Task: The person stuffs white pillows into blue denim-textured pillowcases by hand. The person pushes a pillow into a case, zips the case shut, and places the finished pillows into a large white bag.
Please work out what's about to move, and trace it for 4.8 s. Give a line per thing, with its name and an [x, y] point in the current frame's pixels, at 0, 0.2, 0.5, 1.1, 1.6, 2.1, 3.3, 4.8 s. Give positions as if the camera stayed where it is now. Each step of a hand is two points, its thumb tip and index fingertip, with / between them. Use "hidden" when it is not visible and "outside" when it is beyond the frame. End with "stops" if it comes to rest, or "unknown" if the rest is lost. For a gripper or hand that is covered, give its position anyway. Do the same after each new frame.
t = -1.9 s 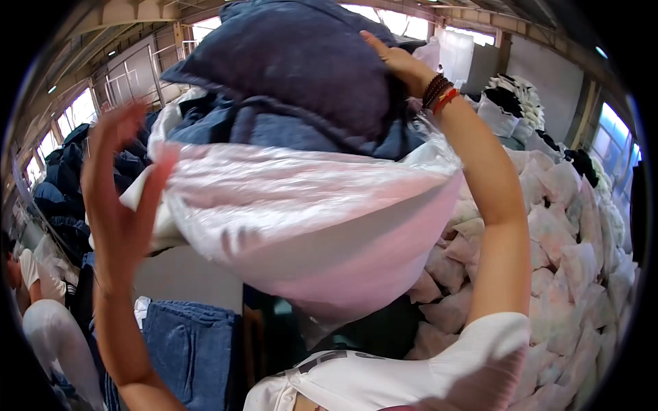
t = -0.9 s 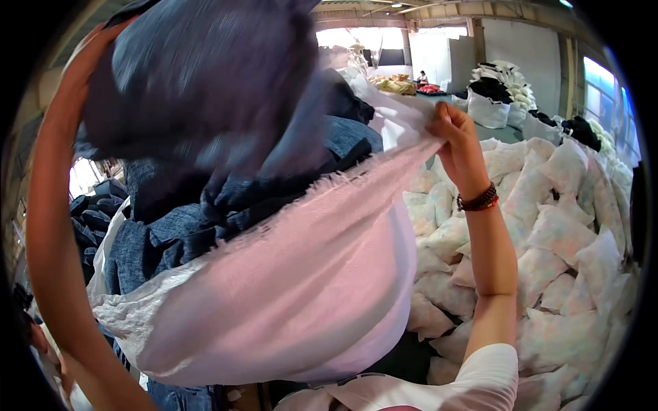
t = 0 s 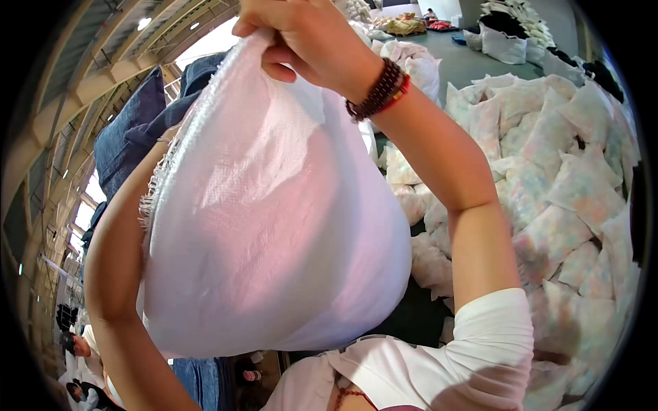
large white woven bag: [278, 221] [300, 232] [306, 240] [202, 261] [231, 304] [180, 305] [228, 378] [213, 388]
blue denim pillow: [125, 134] [125, 134] [125, 134] [125, 134] [125, 134] [125, 134] [125, 134] [147, 176]
blue denim pillow: [200, 82] [235, 61] [244, 67] [214, 100] [221, 134] [122, 259] stops
left hand: [272, 110]/[288, 75] [294, 108]/[306, 77] [307, 108]/[310, 79] [215, 81]/[233, 67] [242, 106]/[252, 81] [191, 272]/[178, 247] [188, 373]/[171, 349] [171, 373]/[158, 342]
right hand: [232, 21]/[259, 38] [201, 132]/[231, 122] [281, 138]/[311, 135] [190, 120]/[230, 116] [198, 222]/[222, 202] [133, 137]/[124, 123] [149, 245]/[134, 223] [115, 163]/[131, 133]

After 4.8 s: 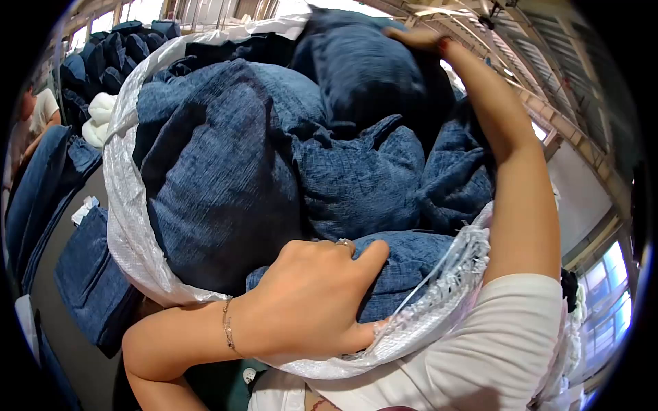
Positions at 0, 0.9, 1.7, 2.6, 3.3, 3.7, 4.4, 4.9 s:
large white woven bag: [380, 344] [348, 342] stops
blue denim pillow: [365, 72] [363, 76] [382, 145] [353, 169] [378, 173] [327, 159] [321, 96] [321, 96]
blue denim pillow: [458, 170] [458, 170] [458, 170] [458, 170] [515, 182] [501, 190] [486, 186] [483, 159]
left hand: [362, 318]/[366, 262] [378, 66]/[338, 41] [327, 64]/[351, 60] [289, 70]/[286, 73] [460, 152]/[438, 104] [419, 161]/[436, 108] [465, 190]/[473, 161] [41, 287]/[43, 258]
right hand: [374, 30]/[388, 31] [399, 27]/[416, 32] [370, 78]/[360, 73] [376, 75]/[379, 93] [520, 110]/[508, 101] [473, 120]/[460, 101] [521, 176]/[516, 169] [520, 185]/[516, 182]

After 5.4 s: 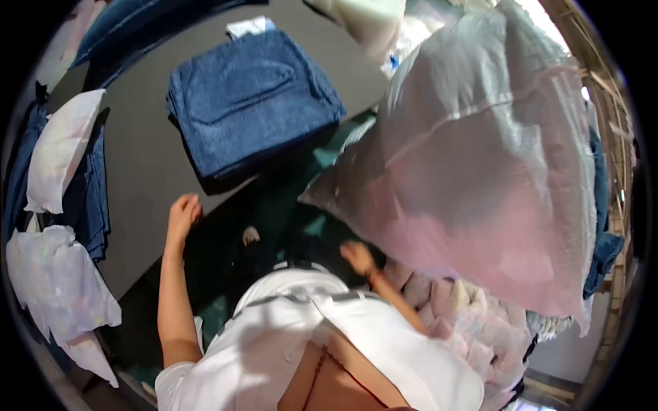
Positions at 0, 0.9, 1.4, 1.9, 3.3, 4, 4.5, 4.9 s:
stack of blue pillowcases: [254, 105] [251, 98] [238, 94] [226, 90] [210, 92] [210, 99] [202, 95] [212, 98]
white pillow insert: [62, 149] [62, 149] [62, 149] [55, 134] [47, 179] stops
left hand: [197, 196]/[200, 203] [213, 146]/[202, 145] [115, 195]/[105, 198] [59, 157]/[44, 133] [194, 116]/[177, 102] [179, 111]/[167, 114] [194, 95]/[191, 87] [182, 123]/[166, 120]
right hand: [342, 248]/[343, 249] [285, 135]/[287, 131] [251, 109]/[253, 82] unknown

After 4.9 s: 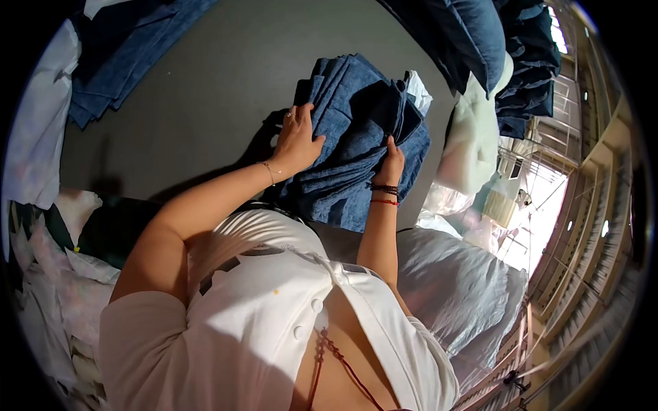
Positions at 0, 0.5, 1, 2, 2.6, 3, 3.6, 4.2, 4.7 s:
left hand: [320, 134]/[312, 106] [324, 128]/[319, 110] [364, 149]/[373, 138] [317, 122]/[317, 111] [329, 102]/[323, 86] [365, 148]/[370, 133] [342, 121]/[350, 107] [330, 107]/[334, 92] [340, 115]/[338, 111]
right hand: [390, 135]/[383, 137] [387, 127]/[381, 125] [373, 110]/[381, 103] [363, 104]/[365, 109] [376, 113]/[373, 115] [370, 115]/[374, 124] [383, 129]/[384, 128] [374, 124]/[377, 123] [373, 124]/[378, 122]

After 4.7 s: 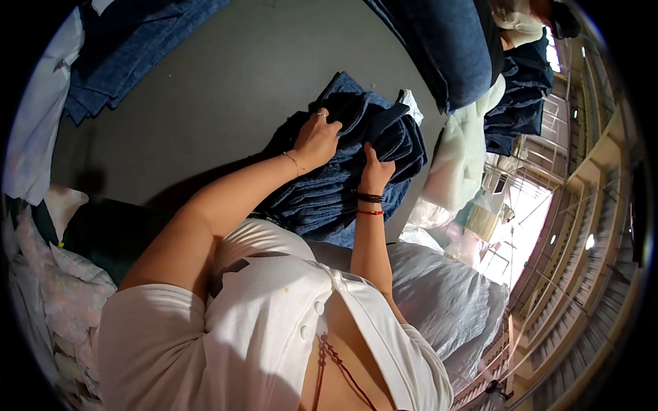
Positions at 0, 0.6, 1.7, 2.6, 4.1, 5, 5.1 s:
stack of blue pillowcases: [342, 162] [342, 163] [342, 165] [442, 229] stops
white pillow insert: hidden hidden hidden hidden [388, 226] [397, 211] [388, 204]
left hand: [336, 132]/[335, 128] [322, 123]/[317, 95] [354, 142]/[352, 140] [217, 35]/[216, 19] [378, 232]/[383, 210] [379, 200]/[401, 188] [375, 196]/[392, 186]
right hand: [367, 143]/[371, 140] [370, 144]/[373, 151] [372, 148]/[372, 149] [343, 163]/[368, 142] [383, 232]/[392, 219] [433, 207]/[439, 202] [422, 199]/[429, 192]

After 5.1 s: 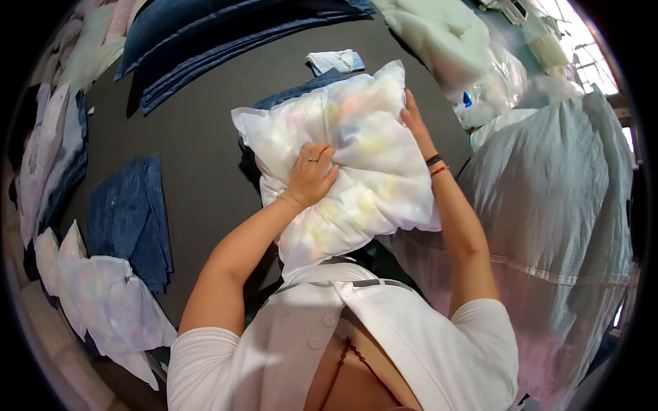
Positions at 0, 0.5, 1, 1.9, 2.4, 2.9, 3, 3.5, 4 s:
white pillow insert: [339, 164] [315, 183] [327, 194] [428, 196] [397, 200] [404, 213] [398, 221] [357, 215] [373, 178]
blue denim pillowcase: [298, 91] [298, 91] [298, 91] [328, 173] [326, 132] [334, 130] [337, 125] [306, 116] [289, 134]
left hand: [334, 168]/[334, 146] [284, 195]/[248, 167] [334, 203]/[331, 188] [335, 161]/[334, 151] [347, 110]/[347, 114] [369, 162]/[374, 155] [325, 157]/[327, 140] [304, 158]/[297, 179] [331, 205]/[315, 221]
right hand: [396, 111]/[403, 95] [331, 157]/[327, 124] [289, 186]/[304, 114] [450, 164]/[447, 124] [374, 190]/[340, 167] [370, 182]/[362, 170] [377, 178]/[366, 158] [353, 158]/[370, 132] [278, 141]/[271, 129]

